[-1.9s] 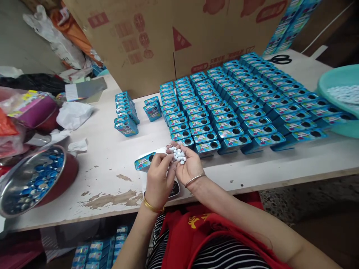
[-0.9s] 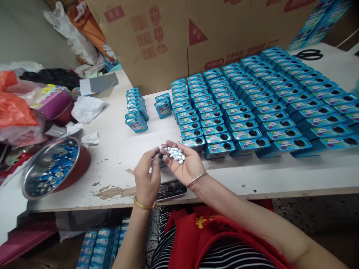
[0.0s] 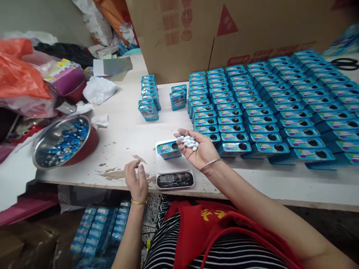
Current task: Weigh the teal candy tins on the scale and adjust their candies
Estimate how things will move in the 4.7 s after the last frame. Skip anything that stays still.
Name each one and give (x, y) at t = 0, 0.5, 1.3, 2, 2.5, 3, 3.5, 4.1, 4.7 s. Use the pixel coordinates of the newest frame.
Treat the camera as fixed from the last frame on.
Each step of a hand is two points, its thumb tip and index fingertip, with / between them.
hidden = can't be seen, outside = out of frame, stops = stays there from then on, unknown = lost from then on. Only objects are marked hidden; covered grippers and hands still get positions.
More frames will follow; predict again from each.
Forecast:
handful of white candies: (190, 143) (191, 151) (195, 146) (222, 184) (217, 180) (201, 173) (193, 162) (210, 170) (215, 175)
left hand: (143, 166)/(141, 159) (146, 173)/(141, 163) (148, 161)/(148, 159) (219, 186)/(217, 185) (218, 185)/(215, 184) (175, 155)/(163, 137) (170, 157)/(175, 149) (171, 157)/(163, 140) (159, 153)/(155, 141)
right hand: (187, 132)/(181, 130) (189, 140)/(183, 138) (193, 137)/(186, 133) (217, 172)/(210, 167) (213, 171)/(210, 168) (199, 162)/(195, 163) (190, 153)/(189, 151) (206, 162)/(204, 159) (211, 168)/(207, 165)

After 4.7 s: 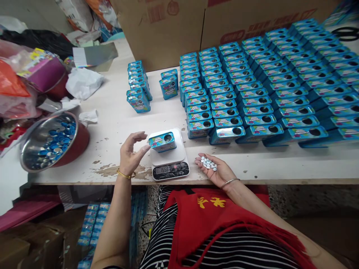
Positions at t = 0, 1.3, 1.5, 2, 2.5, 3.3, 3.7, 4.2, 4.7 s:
handful of white candies: (209, 163) (208, 163) (208, 164) (208, 164) (196, 162) (187, 153) (194, 153) (201, 167) (207, 168)
left hand: (150, 146)/(145, 133) (153, 151)/(144, 128) (142, 148)/(136, 130) (144, 149)/(138, 133) (165, 150)/(159, 134) (165, 149)/(175, 141) (165, 146)/(159, 136) (184, 170)/(186, 158) (207, 177)/(206, 174)
right hand: (205, 156)/(201, 154) (205, 157)/(200, 155) (204, 157)/(199, 155) (204, 157)/(199, 155) (193, 153)/(188, 153) (182, 142)/(178, 139) (191, 145)/(188, 143) (198, 157)/(193, 154) (203, 160)/(198, 156)

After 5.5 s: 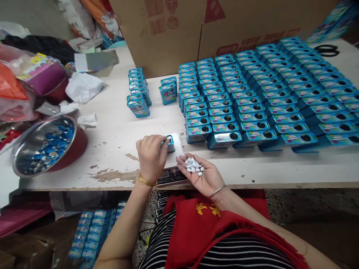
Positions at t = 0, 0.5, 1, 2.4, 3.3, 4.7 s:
teal candy tin: (169, 143) (169, 143) (169, 143) (169, 143) (164, 94) (169, 99)
handful of white candies: (194, 166) (210, 180) (209, 180) (209, 173) (208, 166) (215, 186)
left hand: (167, 143)/(167, 140) (204, 176)/(205, 174) (203, 177)/(205, 175) (147, 147)/(147, 144) (162, 99)/(162, 91) (212, 191)/(212, 180)
right hand: (193, 158)/(187, 154) (205, 167)/(198, 162) (204, 169)/(200, 165) (207, 165)/(202, 160) (204, 157)/(200, 154) (207, 169)/(202, 168)

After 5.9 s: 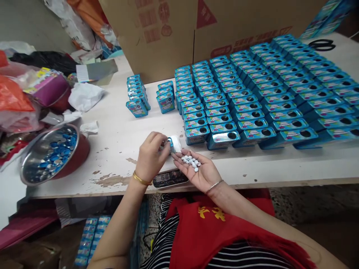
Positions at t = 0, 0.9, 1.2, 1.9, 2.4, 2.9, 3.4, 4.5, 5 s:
teal candy tin: (168, 144) (168, 144) (168, 144) (168, 144) (168, 144) (164, 145) (165, 102) (169, 106) (169, 106)
teal candy tin: (137, 108) (137, 108) (137, 108) (137, 108) (137, 108) (137, 108) (137, 108) (168, 149) (164, 148)
handful of white candies: (191, 162) (204, 172) (203, 172) (200, 170) (198, 171) (203, 169) (207, 162) (209, 176) (216, 186)
left hand: (169, 143)/(170, 144) (141, 157)/(141, 157) (149, 161)/(149, 151) (168, 153)/(166, 141) (186, 168)/(189, 166) (168, 148)/(164, 134) (167, 104)/(167, 94) (170, 150)/(166, 146) (210, 186)/(213, 183)
right hand: (188, 153)/(183, 150) (200, 164)/(195, 160) (201, 164)/(194, 160) (198, 161)/(191, 158) (196, 161)/(186, 158) (201, 158)/(192, 156) (204, 153)/(198, 149) (206, 165)/(197, 163) (208, 170)/(199, 166)

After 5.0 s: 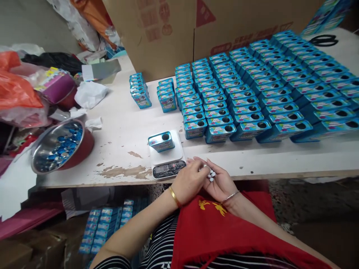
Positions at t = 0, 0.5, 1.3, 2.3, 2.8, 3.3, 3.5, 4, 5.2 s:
handful of white candies: (211, 175) (205, 169) (201, 161) (190, 151) (193, 152) (196, 158) (195, 159) (194, 157) (205, 168)
left hand: (206, 175)/(208, 172) (196, 165)/(199, 163) (201, 163)/(203, 149) (166, 134)/(168, 133) (164, 135)/(165, 131) (150, 140)/(150, 137) (152, 143)/(152, 137) (169, 148)/(170, 135) (200, 167)/(202, 167)
right hand: (204, 161)/(195, 156) (200, 160)/(197, 156) (200, 149)/(189, 146) (188, 143)/(183, 141) (192, 145)/(187, 143) (194, 150)/(193, 150) (195, 151)/(192, 151) (192, 150)/(189, 149) (203, 158)/(193, 154)

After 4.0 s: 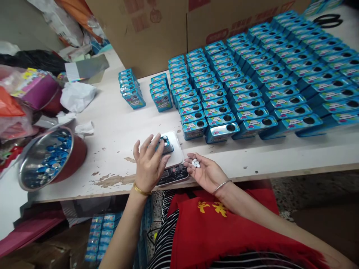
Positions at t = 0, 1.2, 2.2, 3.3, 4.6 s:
handful of white candies: (196, 163) (208, 175) (195, 166) hidden hidden
left hand: (168, 156)/(168, 142) (203, 173)/(205, 173) (188, 164)/(190, 156) (164, 146)/(163, 143) (131, 159)/(132, 159)
right hand: (193, 155)/(190, 155) (206, 163)/(194, 160) (200, 154)/(187, 152) (204, 160)/(193, 159) (213, 158)/(210, 158)

